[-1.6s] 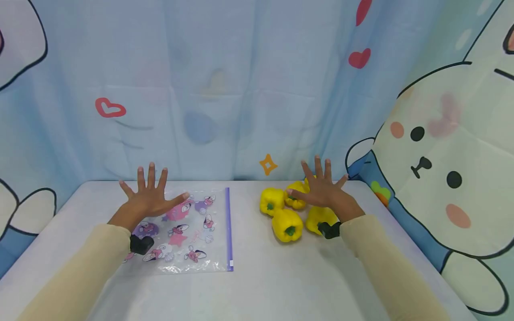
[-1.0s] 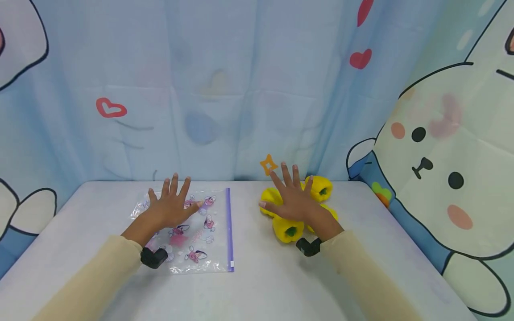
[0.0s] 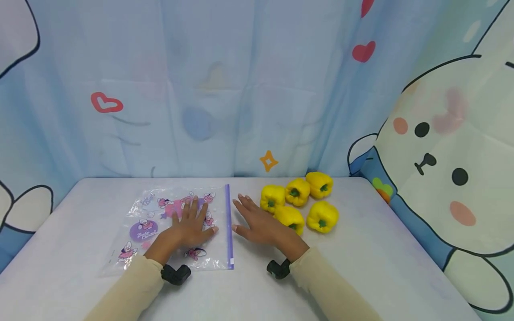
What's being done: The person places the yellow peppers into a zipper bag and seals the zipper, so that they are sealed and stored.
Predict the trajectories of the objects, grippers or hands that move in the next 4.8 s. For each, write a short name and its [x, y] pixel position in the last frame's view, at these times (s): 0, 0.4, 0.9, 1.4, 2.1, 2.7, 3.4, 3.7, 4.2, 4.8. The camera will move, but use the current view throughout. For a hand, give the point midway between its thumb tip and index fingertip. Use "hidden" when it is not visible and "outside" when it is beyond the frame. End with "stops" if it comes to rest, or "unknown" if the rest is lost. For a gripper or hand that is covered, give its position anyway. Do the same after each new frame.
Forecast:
clear printed zipper bag: [173, 228] [173, 228] [173, 228] [173, 228] [172, 225] [171, 225] [172, 222] [174, 216] [175, 212] [175, 209]
left hand: [226, 214] [228, 214] [228, 216] [229, 217] [231, 220] [231, 219] [233, 223] [230, 214] [226, 211] [225, 212]
right hand: [249, 211] [249, 221] [246, 226] [245, 227] [245, 228] [245, 228] [246, 227] [246, 227] [246, 227] [266, 207]

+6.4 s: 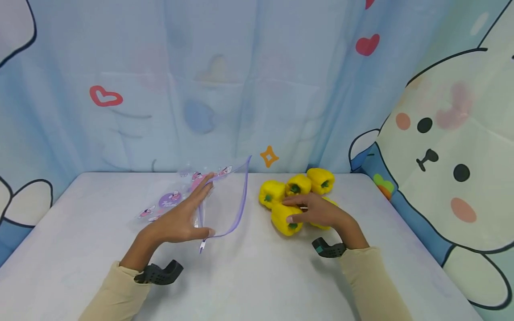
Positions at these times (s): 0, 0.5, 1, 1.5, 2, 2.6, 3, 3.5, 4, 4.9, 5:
clear printed zipper bag: [195, 202] [201, 203] [201, 203] [203, 205] [205, 206] [206, 207] [205, 207] [206, 207] [206, 209] stops
yellow bell pepper: [287, 218] [287, 218] [279, 214] [267, 199] [252, 208] [244, 216] [245, 219] [237, 227] [232, 229] [226, 223] [225, 221]
left hand: [230, 204] [230, 203] [230, 204] [234, 210] [236, 213] [239, 214] [235, 209] [239, 213] [239, 214] [233, 206] [233, 205]
right hand: [299, 210] [297, 212] [293, 207] [287, 196] [271, 203] [261, 212] [259, 215] [249, 223] [243, 224] [255, 207] [256, 207]

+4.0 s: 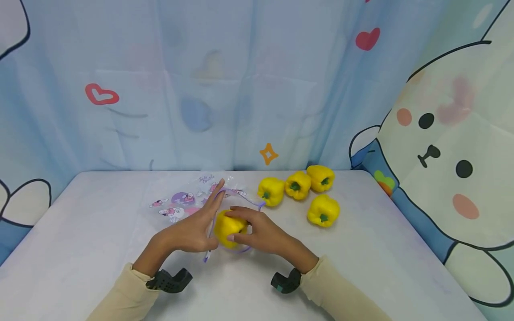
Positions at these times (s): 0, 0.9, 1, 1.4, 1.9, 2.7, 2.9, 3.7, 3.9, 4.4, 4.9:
yellow bell pepper: [230, 228] [224, 222] [223, 220] [214, 219] stops
yellow bell pepper: [271, 192] [271, 192] [271, 192] [271, 192] [271, 192] [271, 192] [271, 192] [269, 197] [269, 197] [269, 199] [267, 202]
left hand: [238, 213] [232, 205] stops
right hand: [242, 222] [254, 205] [255, 206] [260, 202] [278, 186] [288, 185] [287, 187] [286, 190] stops

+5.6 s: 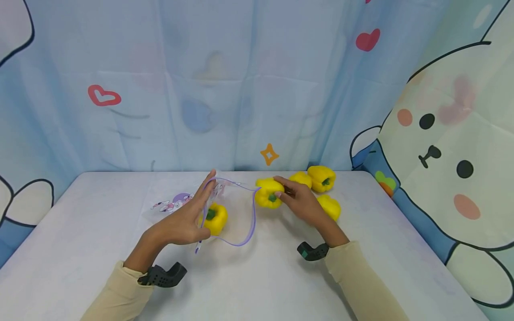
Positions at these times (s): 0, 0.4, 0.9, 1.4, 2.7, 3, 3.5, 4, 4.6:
yellow bell pepper: [269, 193] [273, 184] [275, 177] [262, 187] [237, 216] [235, 213] [236, 205] stops
right hand: [289, 185] [295, 176] [299, 170] [289, 179] [258, 208] [256, 206] [260, 199] [262, 197] [262, 194]

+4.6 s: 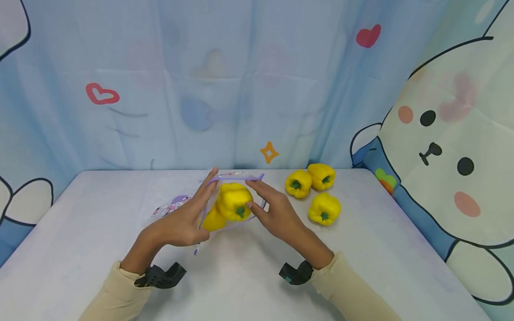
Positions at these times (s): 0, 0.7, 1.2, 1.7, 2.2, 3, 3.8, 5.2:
clear printed zipper bag: [210, 205] [217, 203] [217, 201] [220, 202] [220, 203] [219, 205] [219, 204] hidden
yellow bell pepper: [234, 202] [230, 206] [225, 203] [213, 212] [212, 213] [211, 214] [210, 213] hidden
left hand: [230, 202] [230, 198] [223, 196] [222, 193] stops
right hand: [262, 192] [260, 194] [261, 194] [260, 199] [276, 192] [303, 190] [334, 192] [336, 201]

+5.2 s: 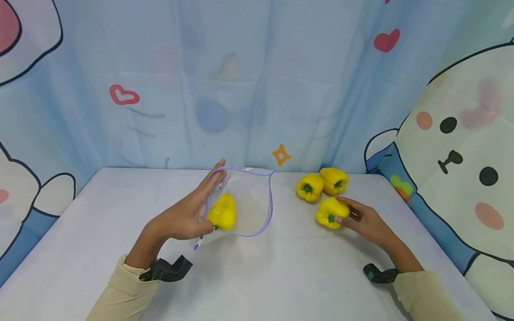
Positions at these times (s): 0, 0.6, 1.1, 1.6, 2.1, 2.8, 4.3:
yellow bell pepper: [332, 213] [329, 214] [322, 212] [311, 205] [305, 198] [294, 194] [242, 211]
right hand: [348, 206] [344, 207] [337, 205] [327, 200] [324, 192] [315, 191] [260, 207]

